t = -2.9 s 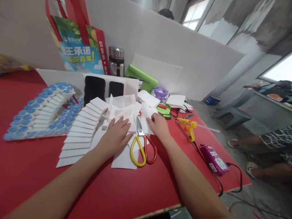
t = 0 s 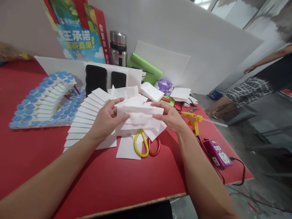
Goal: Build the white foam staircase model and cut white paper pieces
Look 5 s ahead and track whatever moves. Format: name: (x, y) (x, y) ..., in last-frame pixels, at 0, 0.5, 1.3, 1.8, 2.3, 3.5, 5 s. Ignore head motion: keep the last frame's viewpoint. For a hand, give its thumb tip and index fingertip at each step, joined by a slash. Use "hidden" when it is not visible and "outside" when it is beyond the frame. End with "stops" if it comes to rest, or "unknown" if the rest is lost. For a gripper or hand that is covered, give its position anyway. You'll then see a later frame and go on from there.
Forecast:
scissors with yellow and red handles: (146, 142) (146, 142) (146, 142) (146, 142) (146, 142) (146, 142) (187, 134)
white paper sheet: (139, 116) (139, 115) (144, 119) (141, 127) (135, 136) (130, 110) (127, 108)
left hand: (131, 116)/(126, 101) (130, 113)/(130, 107) (132, 122)/(132, 120) (131, 117)/(130, 124) (141, 137)/(139, 148) (134, 117)/(130, 120) (131, 114)/(129, 117)
right hand: (152, 116)/(152, 106) (153, 117)/(149, 110) (161, 117)/(160, 115) (160, 122)/(158, 124) (154, 125)/(151, 129) (139, 125)/(142, 111) (190, 146)/(182, 132)

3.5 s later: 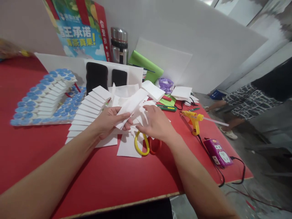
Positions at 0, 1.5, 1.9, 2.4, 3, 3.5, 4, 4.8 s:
scissors with yellow and red handles: (147, 142) (188, 133) (177, 128) (158, 130) (155, 129) (155, 129) (154, 129) (150, 136)
white paper sheet: (131, 108) (128, 106) (127, 105) (133, 112) (134, 113) (135, 113) (127, 122) (126, 110)
left hand: (135, 115)/(131, 118) (132, 112)/(130, 115) (131, 111)/(130, 114) (136, 117)/(136, 121) (138, 118)/(138, 122) (138, 118)/(137, 121) (138, 118)/(136, 122) (128, 112)/(124, 97)
right hand: (139, 123)/(143, 109) (191, 144)/(183, 130) (181, 138)/(166, 129) (164, 144)/(153, 132) (153, 140)/(150, 131) (151, 137)/(151, 132) (146, 135)/(151, 131) (149, 134)/(154, 133)

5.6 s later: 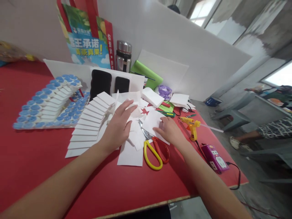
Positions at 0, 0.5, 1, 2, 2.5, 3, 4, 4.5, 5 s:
white paper sheet: (153, 122) (149, 111) (142, 116) (154, 119) (160, 127) (156, 126) (154, 118) (156, 121) (164, 126)
left hand: (132, 120)/(140, 107) (138, 116)/(136, 111) (137, 117)/(135, 113) (136, 119)/(137, 114) (135, 122)/(134, 123) (139, 125)/(133, 121) (141, 121)/(138, 122) (140, 123)/(140, 122) (135, 125)/(137, 131)
right hand: (157, 127)/(160, 120) (155, 108)/(157, 113) (156, 110)/(151, 114) (161, 118)/(159, 114) (165, 117)/(166, 119) (164, 115)/(162, 119) (156, 122)/(154, 118) (163, 120)/(161, 119) (166, 119)/(169, 122)

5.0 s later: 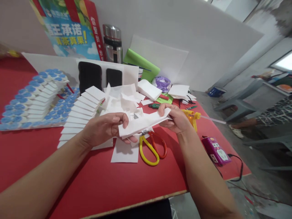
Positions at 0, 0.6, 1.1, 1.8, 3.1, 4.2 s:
scissors with yellow and red handles: (151, 145) (151, 145) (151, 145) (151, 145) (144, 136) (154, 135)
white paper sheet: (143, 122) (134, 138) (139, 131) (137, 123) (129, 109) (132, 110)
left hand: (123, 122)/(127, 128) (139, 141)/(140, 148) (136, 147)/(146, 136) (137, 133)/(142, 132) (132, 118)/(131, 124) (136, 118)/(133, 125)
right hand: (160, 113)/(163, 116) (153, 126)/(152, 129) (155, 114)/(151, 115) (145, 111)/(148, 102) (152, 151)/(148, 137) (145, 142)/(147, 134)

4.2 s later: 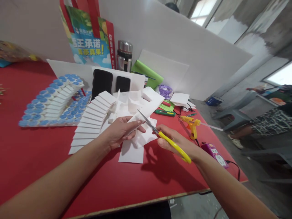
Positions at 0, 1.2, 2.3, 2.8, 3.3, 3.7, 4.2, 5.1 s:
scissors with yellow and red handles: (163, 136) (162, 136) (168, 120) (174, 121) stops
white paper sheet: (142, 114) (143, 116) (131, 124) (136, 130) (141, 131) (138, 134) (140, 142) (135, 137)
small white paper piece: hidden hidden hidden hidden hidden (140, 106) (139, 107) (131, 117)
left hand: (145, 121)/(141, 127) (144, 122)/(142, 126) (133, 118)/(141, 118) (137, 122)/(150, 127) (134, 112)/(152, 129) (142, 130)/(151, 130) (146, 136)/(153, 141) (135, 113)/(144, 110)
right hand: (154, 142)/(154, 136) (150, 143)/(154, 137) (168, 122)/(171, 121) (149, 129)/(140, 109) (149, 119)/(148, 119) (147, 116)/(146, 116) (148, 113)/(144, 107) (150, 115)/(153, 108)

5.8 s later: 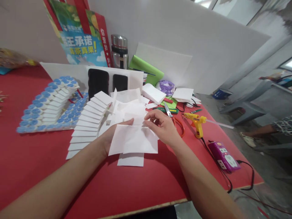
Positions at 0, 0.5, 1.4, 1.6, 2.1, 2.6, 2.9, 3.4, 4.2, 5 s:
white paper sheet: (135, 145) (129, 149) (138, 129) (138, 130) (136, 130) (140, 141) (139, 137) (124, 116) (126, 117) (133, 127)
small white paper piece: (153, 134) (153, 134) (153, 134) (153, 134) (153, 134) (153, 134) (153, 134) (153, 134) (151, 138) (165, 98)
left hand: (137, 121)/(145, 128) (135, 119)/(145, 119) (136, 117)/(146, 118) (135, 116)/(147, 117) (135, 117)/(148, 120) (145, 127)/(156, 139) (141, 128)/(153, 133) (126, 113)/(134, 105) (127, 115)/(135, 110) (136, 122)/(146, 122)
right hand: (143, 123)/(145, 122) (140, 126)/(141, 130) (141, 120)/(145, 124) (141, 120)/(144, 124) (147, 115)/(150, 112) (146, 120)/(148, 118) (154, 112)/(154, 109) (152, 118)/(154, 116) (151, 137)/(149, 127) (169, 106)/(173, 106)

